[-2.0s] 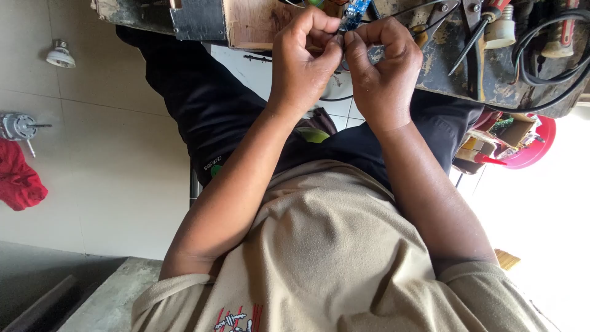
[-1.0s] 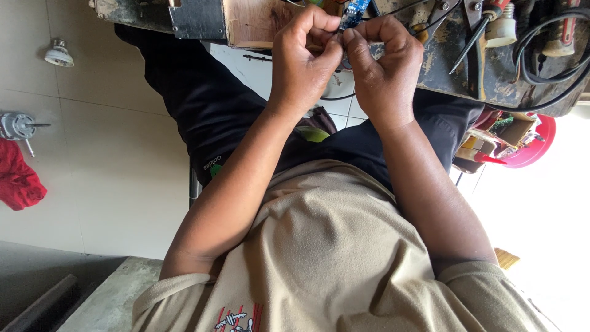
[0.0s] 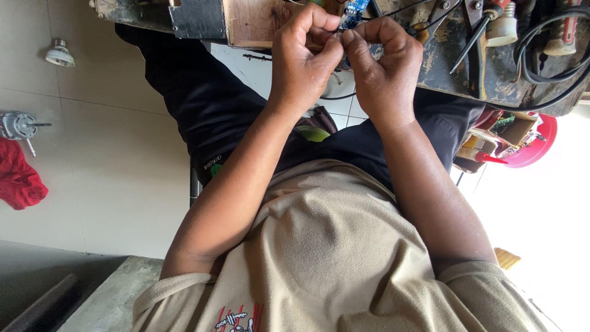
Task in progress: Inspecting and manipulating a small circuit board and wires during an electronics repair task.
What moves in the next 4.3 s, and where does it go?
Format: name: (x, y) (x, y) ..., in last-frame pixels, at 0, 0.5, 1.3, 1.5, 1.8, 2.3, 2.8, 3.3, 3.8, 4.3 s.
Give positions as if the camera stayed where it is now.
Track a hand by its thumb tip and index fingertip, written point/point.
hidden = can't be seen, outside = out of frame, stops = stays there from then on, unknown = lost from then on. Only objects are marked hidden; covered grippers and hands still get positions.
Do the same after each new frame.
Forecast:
left hand: (342, 37)/(337, 29) (341, 37)/(338, 28) (339, 39)/(339, 28) (339, 40)/(339, 28) (338, 39)/(339, 29) (339, 35)/(339, 26) (339, 27)/(340, 24) stops
right hand: (347, 33)/(352, 39) (350, 29)/(354, 41) (352, 30)/(356, 43) (351, 31)/(353, 43) (347, 31)/(354, 45) (362, 37)/(363, 46) (358, 51)/(357, 53) (352, 62)/(356, 62) (373, 38)/(373, 47) (349, 44)/(354, 54)

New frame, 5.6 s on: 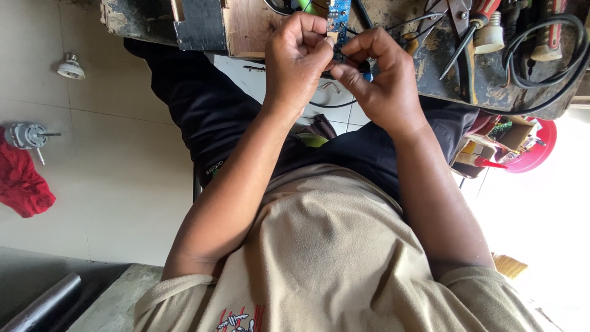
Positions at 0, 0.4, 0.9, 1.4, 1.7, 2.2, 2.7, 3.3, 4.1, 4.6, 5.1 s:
blue cylindrical battery with wire leads: (367, 74) (373, 70) (376, 64) (376, 58) (374, 59) (373, 61) stops
right hand: (332, 66)/(349, 55) (349, 53)/(347, 51) (350, 46)/(354, 48) (350, 45)/(354, 42) (348, 46)/(353, 43) (349, 44)/(351, 42) (349, 45)/(352, 42) (349, 44)/(351, 45) stops

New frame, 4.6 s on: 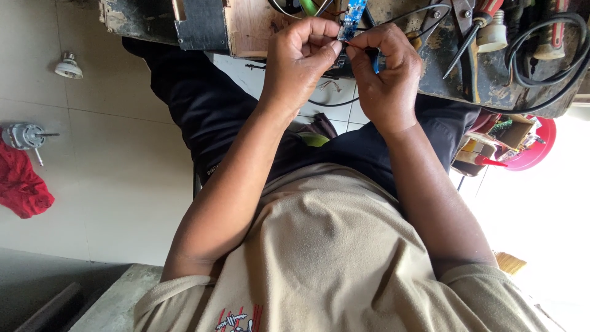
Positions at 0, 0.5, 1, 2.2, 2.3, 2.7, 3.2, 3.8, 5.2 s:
right hand: (352, 45)/(353, 45) (353, 47)/(354, 47) (351, 46)/(353, 47) (353, 40)/(356, 44) (353, 39)/(356, 43) (352, 39)/(356, 45) (358, 48)/(359, 41) (364, 48)/(365, 51) (359, 47)/(363, 55)

